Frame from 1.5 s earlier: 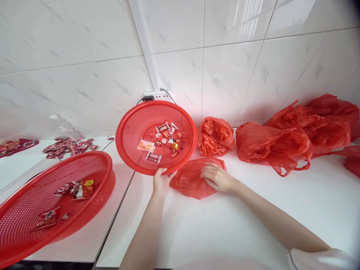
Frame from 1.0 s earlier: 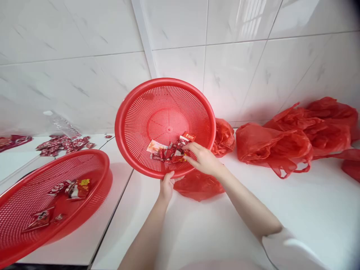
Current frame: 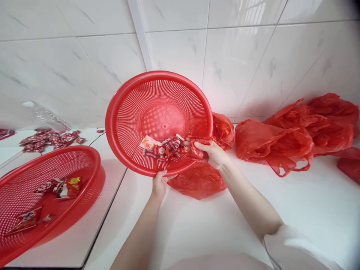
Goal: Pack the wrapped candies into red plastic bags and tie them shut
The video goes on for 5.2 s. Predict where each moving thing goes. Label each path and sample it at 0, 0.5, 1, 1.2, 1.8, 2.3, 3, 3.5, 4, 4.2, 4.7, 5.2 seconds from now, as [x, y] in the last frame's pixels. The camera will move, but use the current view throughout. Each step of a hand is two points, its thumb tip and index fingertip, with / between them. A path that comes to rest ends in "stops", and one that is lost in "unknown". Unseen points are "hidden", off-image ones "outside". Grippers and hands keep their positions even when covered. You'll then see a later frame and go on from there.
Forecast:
red plastic colander basket: [160, 124] [160, 125] [150, 124] [154, 124] [182, 128] [168, 124] [149, 119] [151, 119] [150, 120] [151, 119] [162, 118] [179, 127]
handful of red and gold wrapped candies: [199, 149] [202, 150] [193, 172] [194, 185] stops
handful of dark red wrapped candies: hidden hidden hidden hidden [189, 155] [195, 149] [211, 196] stops
handful of small red wrapped candies: hidden hidden hidden hidden hidden hidden [175, 141] [175, 142] [175, 142] [176, 142] [183, 143] [193, 153]
orange-white and red candy packets: [150, 143] [150, 144] [144, 146] [147, 145] [165, 146] [157, 144] [144, 144] [145, 144] [145, 144] [145, 144] [151, 143] [167, 147]
left hand: [167, 170]/[166, 165] [166, 169]/[166, 164] [163, 168]/[161, 161] [168, 169]/[167, 162] [180, 176]/[181, 169] [172, 171]/[173, 165] [164, 168]/[161, 158] [165, 168]/[161, 159] [164, 168]/[161, 158] [165, 168]/[160, 157] [171, 172]/[168, 162] [181, 176]/[181, 167]
right hand: [195, 143]/[190, 140] [198, 136]/[194, 142] [194, 171]/[187, 164] [187, 172]/[180, 164] [187, 162]/[179, 159] [195, 153]/[192, 148] [205, 164]/[197, 159] [204, 163]/[196, 155] [203, 153]/[200, 153] [201, 155]/[198, 154] [199, 150]/[196, 148] [184, 170]/[185, 156]

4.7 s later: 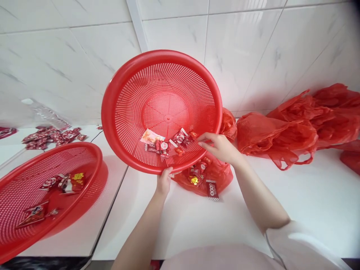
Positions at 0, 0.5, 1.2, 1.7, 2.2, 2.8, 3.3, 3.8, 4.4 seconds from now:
red plastic colander basket: [162, 113] [179, 121] [152, 116] [149, 116] [154, 113] [179, 119] [161, 116] [150, 116] [152, 116]
handful of small red wrapped candies: [183, 138] [194, 148] [204, 151] [203, 153] [204, 165] hidden hidden hidden hidden
red and white candy packets: hidden hidden [174, 150] [172, 149] [175, 149] [185, 157] [199, 154] [203, 150] [208, 140]
orange-white and red candy packets: [151, 138] [167, 142] [150, 140] [148, 139] [151, 138] [178, 142] [168, 140] [162, 139] [163, 139]
left hand: [172, 167]/[169, 157] [182, 171]/[182, 162] [169, 165]/[167, 160] [166, 164]/[164, 157] [170, 165]/[168, 160] [178, 169]/[179, 160] [170, 165]/[170, 160] [166, 163]/[166, 160] [166, 163]/[166, 157]
right hand: [200, 144]/[196, 142] [185, 165]/[186, 151] [198, 151]/[194, 149] [199, 153]/[192, 153] [199, 149]/[193, 146] [183, 176]/[177, 155] [197, 158]/[190, 156] [200, 151]/[198, 153] [205, 142]/[218, 151]

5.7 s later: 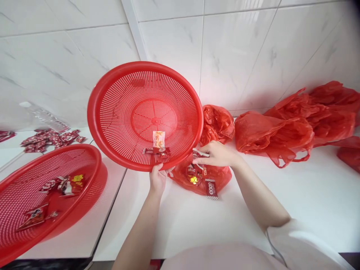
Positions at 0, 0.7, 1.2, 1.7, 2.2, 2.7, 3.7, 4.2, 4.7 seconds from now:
red plastic colander basket: [146, 117] [199, 120] [173, 118] [168, 116] [142, 114] [148, 112] [147, 114] [145, 114] [139, 114]
orange-white and red candy packets: [159, 140] [186, 144] [185, 163] [204, 145] [214, 139] [210, 141] [206, 144] [201, 148] [201, 171]
left hand: [163, 162]/[163, 158] [185, 174]/[185, 164] [173, 167]/[176, 163] [170, 166]/[172, 160] [160, 163]/[159, 155] [162, 163]/[161, 154] [161, 163]/[162, 156] [160, 162]/[161, 157] [157, 161]/[157, 154]
right hand: [195, 161]/[208, 163] [176, 174]/[172, 149] [186, 171]/[176, 167] [195, 149]/[190, 142] [204, 143]/[200, 136] [201, 146]/[197, 140] [198, 149]/[194, 143] [196, 154]/[190, 148] [202, 152]/[199, 145]

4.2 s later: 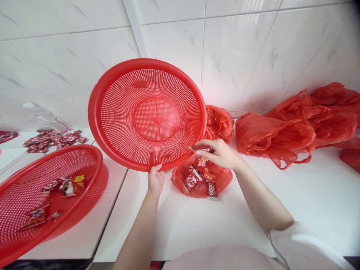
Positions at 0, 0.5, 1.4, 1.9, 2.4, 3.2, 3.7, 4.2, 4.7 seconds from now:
red plastic colander basket: [147, 116] [141, 115] [221, 54] [180, 73] [17, 244] [35, 209] stops
red plastic colander basket: [48, 198] [48, 198] [37, 207] [124, 154] [144, 135] stops
red plastic bag: [202, 175] [202, 175] [202, 175] [202, 175] [202, 175] [202, 175] [204, 179] [202, 173] [196, 164]
orange-white and red candy packets: [202, 149] [202, 172] [202, 172] [202, 172] [202, 172] [202, 172] [202, 172] hidden hidden
left hand: [161, 163]/[163, 158] [158, 162]/[158, 154] [116, 167]/[114, 165] [170, 165]/[167, 159] unknown
right hand: [198, 155]/[191, 149] [203, 153]/[200, 146] [269, 115]/[256, 113] [255, 120]/[240, 119] [122, 195]/[115, 198] [156, 221]/[149, 223] [228, 154]/[228, 158] [235, 127]/[230, 128] [220, 135]/[220, 128]

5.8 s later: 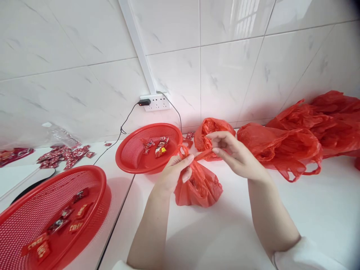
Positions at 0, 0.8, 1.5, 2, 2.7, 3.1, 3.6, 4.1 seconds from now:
red plastic bag: [198, 184] [196, 180] [199, 186] [194, 184] [204, 184] [199, 187] [208, 194] [337, 194]
left hand: [194, 156]/[196, 166] [183, 169]/[194, 175] [187, 163]/[191, 164] [186, 163]/[184, 166] [146, 160]/[150, 177] [169, 168]/[163, 179] [171, 167]/[170, 166] [171, 167]/[171, 166]
right hand: [215, 151]/[207, 139] [203, 150]/[193, 144] [200, 157]/[203, 158] [209, 149]/[208, 146] [246, 128]/[235, 139] [226, 139]/[227, 142] [209, 182]/[199, 184] [317, 159]/[319, 160]

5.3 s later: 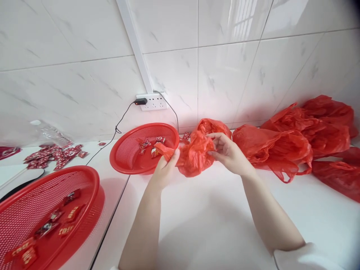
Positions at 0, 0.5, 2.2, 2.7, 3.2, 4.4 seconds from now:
red plastic bag: [192, 155] [193, 156] [179, 185] [189, 179] [194, 192] [187, 193]
left hand: [181, 149]/[184, 146] [176, 147]/[176, 156] [178, 153]/[174, 162] [194, 189]/[198, 187] [180, 195]/[181, 192] [157, 173]/[156, 170]
right hand: [209, 152]/[207, 138] [206, 159]/[201, 152] [189, 189]/[181, 189] unknown

